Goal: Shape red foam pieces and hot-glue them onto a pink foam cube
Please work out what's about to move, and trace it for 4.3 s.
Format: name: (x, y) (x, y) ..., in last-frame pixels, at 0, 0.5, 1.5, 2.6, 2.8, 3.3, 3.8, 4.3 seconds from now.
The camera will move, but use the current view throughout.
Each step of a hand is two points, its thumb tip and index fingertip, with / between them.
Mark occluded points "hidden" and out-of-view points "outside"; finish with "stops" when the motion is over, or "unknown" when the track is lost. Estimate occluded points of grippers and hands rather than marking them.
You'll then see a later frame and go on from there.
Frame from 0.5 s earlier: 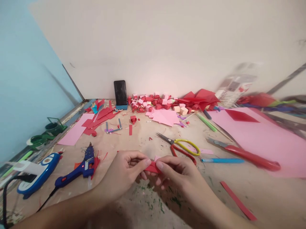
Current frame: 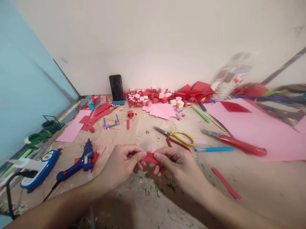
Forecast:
small red foam strip: (150, 158) (148, 157) (149, 157) (150, 161) (150, 163) (149, 165) (149, 172) (148, 171)
left hand: (148, 152)/(149, 162) (150, 162)/(149, 156) (148, 158)/(151, 156) (147, 163)/(153, 163) (146, 165)/(155, 161) (146, 167)/(155, 167) (148, 169)/(149, 171) (147, 169)/(148, 170)
right hand: (151, 151)/(150, 166) (149, 155)/(148, 159) (149, 158)/(143, 161) (152, 162)/(150, 166) (155, 160)/(153, 164) (155, 161)/(151, 163) (152, 168)/(150, 171) (152, 169)/(150, 170)

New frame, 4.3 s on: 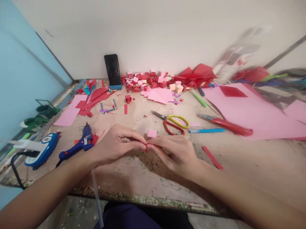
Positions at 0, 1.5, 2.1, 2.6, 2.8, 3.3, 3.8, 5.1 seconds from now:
small red foam strip: (147, 148) (146, 146) (148, 148) (146, 153) (146, 154) (147, 141) (148, 136) (147, 138)
left hand: (146, 146)/(147, 147) (145, 148)/(148, 146) (147, 146)/(147, 143) (147, 145)/(144, 148) (147, 146)/(144, 149) (152, 151)/(146, 143) (148, 141)/(147, 140) (146, 138)/(147, 140)
right hand: (150, 145)/(148, 147) (150, 143)/(150, 144) (149, 147)/(148, 146) (148, 150)/(143, 149) (148, 151)/(144, 152) (151, 141)/(150, 141) (151, 140)/(151, 141) (149, 141)/(148, 143)

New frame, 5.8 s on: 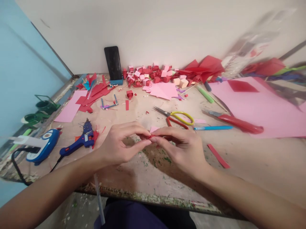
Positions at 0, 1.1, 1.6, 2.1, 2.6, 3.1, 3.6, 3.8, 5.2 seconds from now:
small red foam strip: (151, 137) (150, 134) (149, 133) (162, 121) (168, 116) (161, 119) (158, 124) stops
pink and red foam cube: (155, 131) (155, 131) (155, 131) (155, 131) (151, 131) (145, 123) (145, 130) (145, 138) (148, 132)
blue hot glue gun: (85, 137) (85, 137) (85, 137) (85, 137) (85, 137) (85, 137) (85, 137) (85, 137) (109, 115)
left hand: (150, 140)/(153, 138) (150, 137)/(150, 133) (150, 138)/(150, 133) (149, 134)/(151, 131) (154, 134)/(157, 125) (152, 128)/(148, 119) (147, 132)/(154, 129) (148, 139)/(153, 130) (115, 128)/(120, 127)
right hand: (152, 136)/(149, 138) (152, 136)/(149, 134) (152, 134)/(149, 133) (164, 119)/(164, 120) (170, 110)/(170, 114) (161, 123)/(163, 119) (157, 122)/(158, 123) (156, 121)/(157, 124) (161, 126)/(160, 126)

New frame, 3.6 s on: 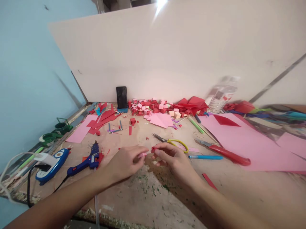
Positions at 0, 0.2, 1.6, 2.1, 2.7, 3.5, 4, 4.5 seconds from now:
pink and red foam cube: (143, 155) (143, 162) (145, 156) stops
blue hot glue gun: (92, 159) (92, 159) (115, 140) (127, 151) stops
left hand: (144, 157)/(151, 154) (146, 164)/(150, 155) (119, 151)/(123, 151) (128, 161)/(129, 163) (127, 161)/(129, 162) (128, 161)/(127, 164) (128, 161)/(126, 164) (127, 160)/(124, 164)

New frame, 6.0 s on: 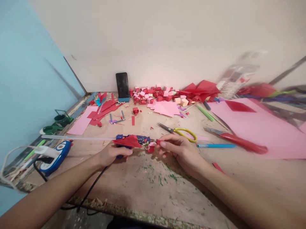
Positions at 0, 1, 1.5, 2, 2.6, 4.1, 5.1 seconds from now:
pink and red foam cube: (152, 147) (152, 147) (152, 147) (152, 147) (152, 147) (152, 147) (136, 140)
blue hot glue gun: (131, 141) (102, 135) (98, 136) (96, 138) (94, 141) (93, 144) (93, 144)
left hand: (133, 151)/(127, 156) (102, 138)/(102, 135) (96, 142)/(96, 137) unknown

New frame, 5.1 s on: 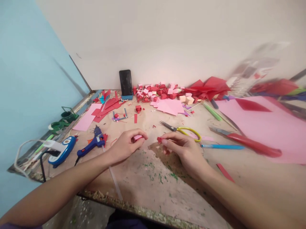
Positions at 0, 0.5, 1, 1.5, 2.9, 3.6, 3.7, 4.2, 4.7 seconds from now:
small red foam strip: (160, 139) (158, 140) (155, 142) (153, 143) (152, 145) (152, 145) (152, 144) (153, 142) (153, 142)
pink and red foam cube: (137, 137) (144, 141) (145, 141) (146, 143) (147, 144) (146, 145) (146, 144) stops
left hand: (145, 140)/(148, 140) (150, 146)/(155, 138) (152, 147)/(151, 140) (153, 149)/(152, 142) (154, 151)/(153, 145) (154, 150)/(153, 146) (153, 149)/(152, 144) (152, 147)/(150, 140) (152, 147)/(150, 141)
right hand: (160, 139)/(161, 140) (158, 141)/(159, 141) (156, 143)/(156, 143) (155, 144)/(154, 145) (155, 146)/(151, 148) (154, 146)/(150, 147) (155, 146)/(150, 146) (158, 147)/(152, 149) (162, 147)/(153, 148)

